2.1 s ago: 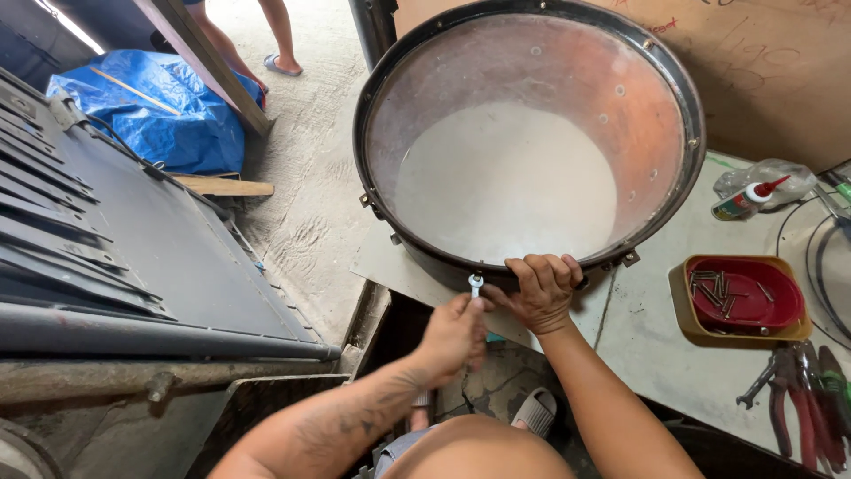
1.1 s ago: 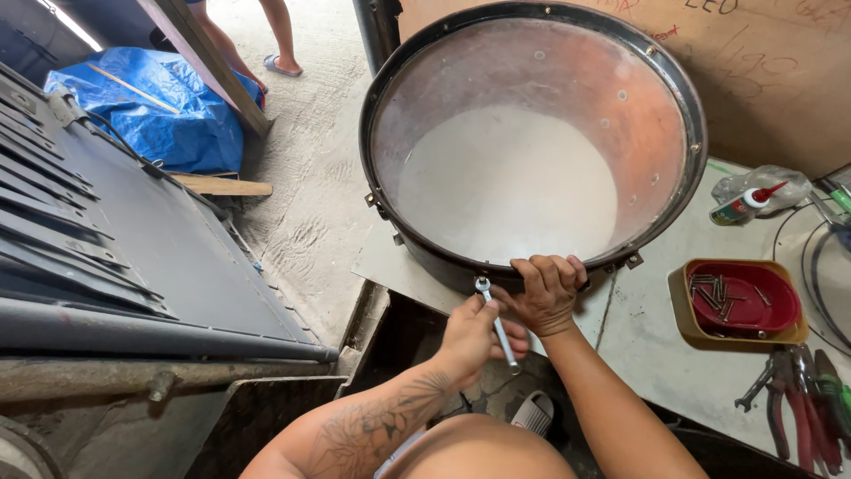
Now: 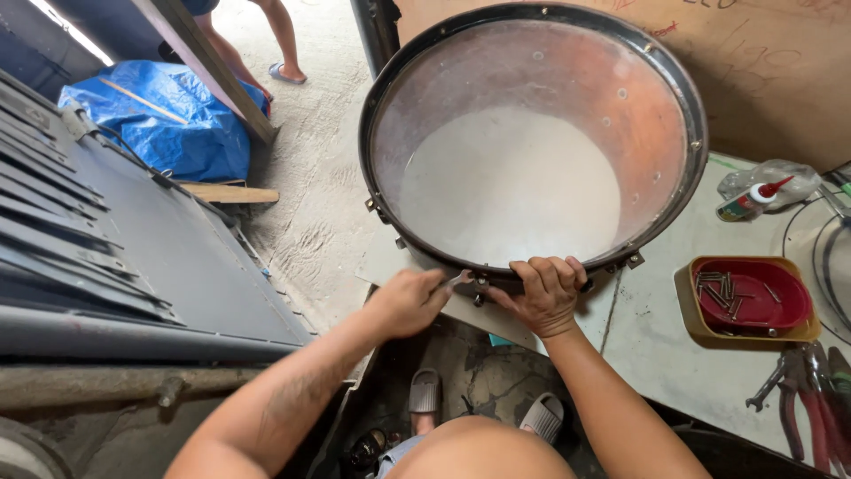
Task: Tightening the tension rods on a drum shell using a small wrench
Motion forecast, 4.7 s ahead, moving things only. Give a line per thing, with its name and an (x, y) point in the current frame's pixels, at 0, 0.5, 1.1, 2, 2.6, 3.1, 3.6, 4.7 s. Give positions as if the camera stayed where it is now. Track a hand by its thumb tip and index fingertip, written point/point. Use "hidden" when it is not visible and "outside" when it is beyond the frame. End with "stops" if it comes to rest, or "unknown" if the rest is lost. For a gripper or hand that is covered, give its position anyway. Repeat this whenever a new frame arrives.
small silver wrench: (445, 285) (503, 324) (483, 320) (480, 318) (504, 323) (518, 316) (467, 285) (519, 317)
left hand: (451, 292)/(438, 295) (496, 306)/(506, 309) (485, 302)/(496, 309) (483, 306)/(492, 311) (494, 301)/(505, 300) (502, 296)/(510, 295) (476, 292)/(462, 300) (502, 296)/(513, 299)
right hand: (486, 288)/(515, 266) (492, 289)/(517, 266) (493, 284)/(518, 265) (489, 286)/(518, 265) (497, 278)/(515, 262) (510, 275)/(519, 262) (489, 285)/(520, 264) (506, 281)/(519, 264)

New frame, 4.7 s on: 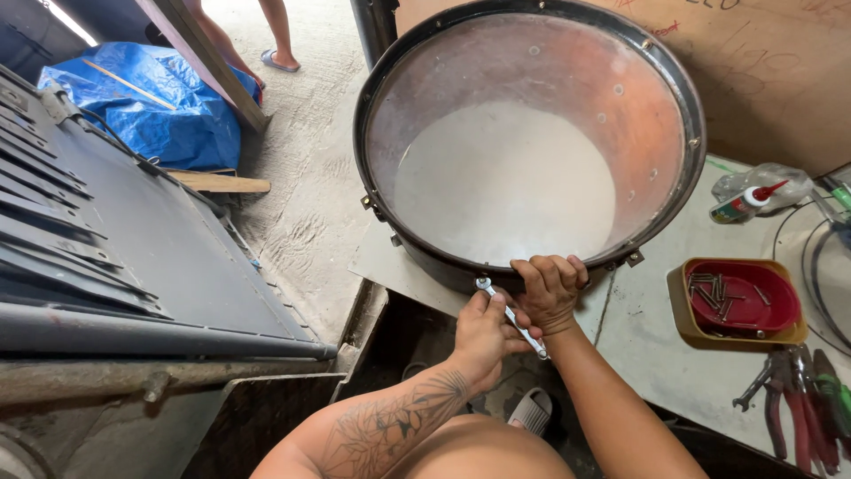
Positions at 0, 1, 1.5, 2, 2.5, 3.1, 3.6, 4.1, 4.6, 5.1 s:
small silver wrench: (513, 318) (470, 324) (517, 324) (516, 321) (468, 283) (491, 323) (518, 316) (469, 289) (444, 284) (392, 224)
metal tension rod: (483, 282) (483, 282) (493, 283) (492, 282) (480, 281) (486, 280) (487, 281) (481, 279) (407, 224) (407, 224)
left hand: (497, 296)/(507, 299) (477, 306)/(483, 306) (505, 303)/(514, 303) (505, 297)/(514, 301) (475, 288)/(455, 294) (490, 302)/(498, 307) (502, 293)/(514, 297) (475, 293)/(467, 306) (455, 292)/(439, 291) (428, 240)/(386, 222)
right hand: (501, 281)/(514, 263) (495, 288)/(526, 265) (499, 287)/(524, 265) (505, 276)/(521, 263) (490, 285)/(519, 266) (491, 285)/(520, 264) (501, 285)/(518, 260) (490, 284)/(520, 262) (493, 292)/(518, 259) (574, 274)/(599, 254)

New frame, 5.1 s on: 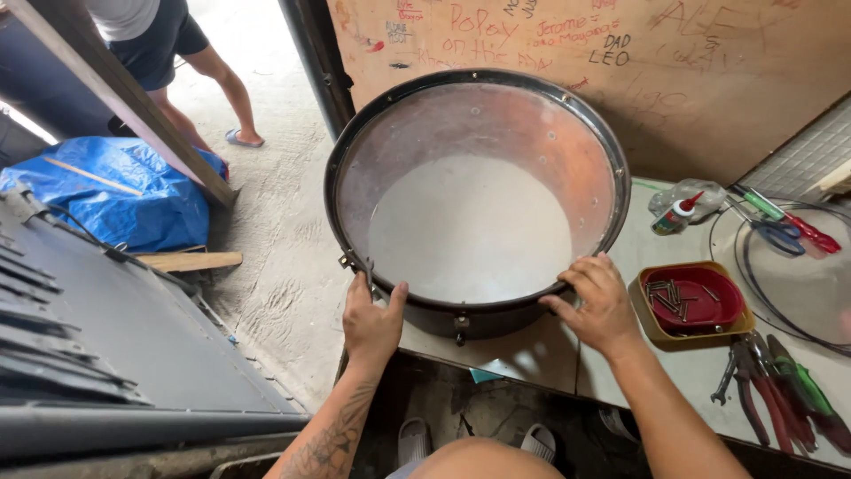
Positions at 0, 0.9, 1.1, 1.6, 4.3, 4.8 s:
small silver wrench: (368, 277) (338, 202) (336, 204) (332, 199) hidden hidden
left hand: (404, 287)/(363, 276) (350, 222)/(353, 209) (351, 217)/(342, 196) (345, 213)/(341, 190) unknown
right hand: (541, 299)/(560, 278) (466, 323)/(483, 291) (470, 322)/(482, 291) (511, 309)/(518, 297) outside outside

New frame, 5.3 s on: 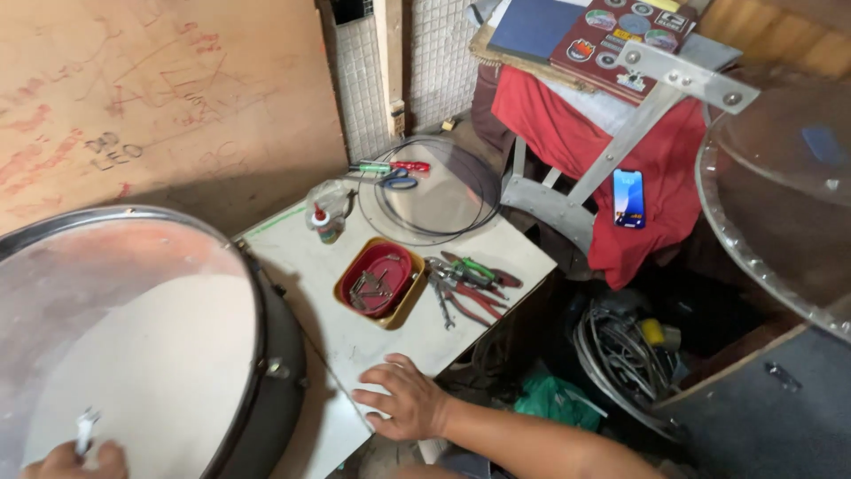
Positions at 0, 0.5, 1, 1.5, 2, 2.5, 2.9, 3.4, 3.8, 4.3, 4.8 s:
small silver wrench: (84, 436) (127, 419) outside outside outside outside outside outside outside outside outside
metal tension rod: (274, 367) (274, 367) (274, 367) outside outside outside outside outside outside outside outside
left hand: (119, 444)/(84, 444) (141, 436)/(120, 432) outside outside outside outside outside outside outside outside outside
right hand: (364, 417)/(349, 395) outside/(209, 457) outside/(219, 454) outside/(214, 470) outside outside outside/(214, 474) outside outside/(216, 477) outside/(219, 470) outside/(219, 459)

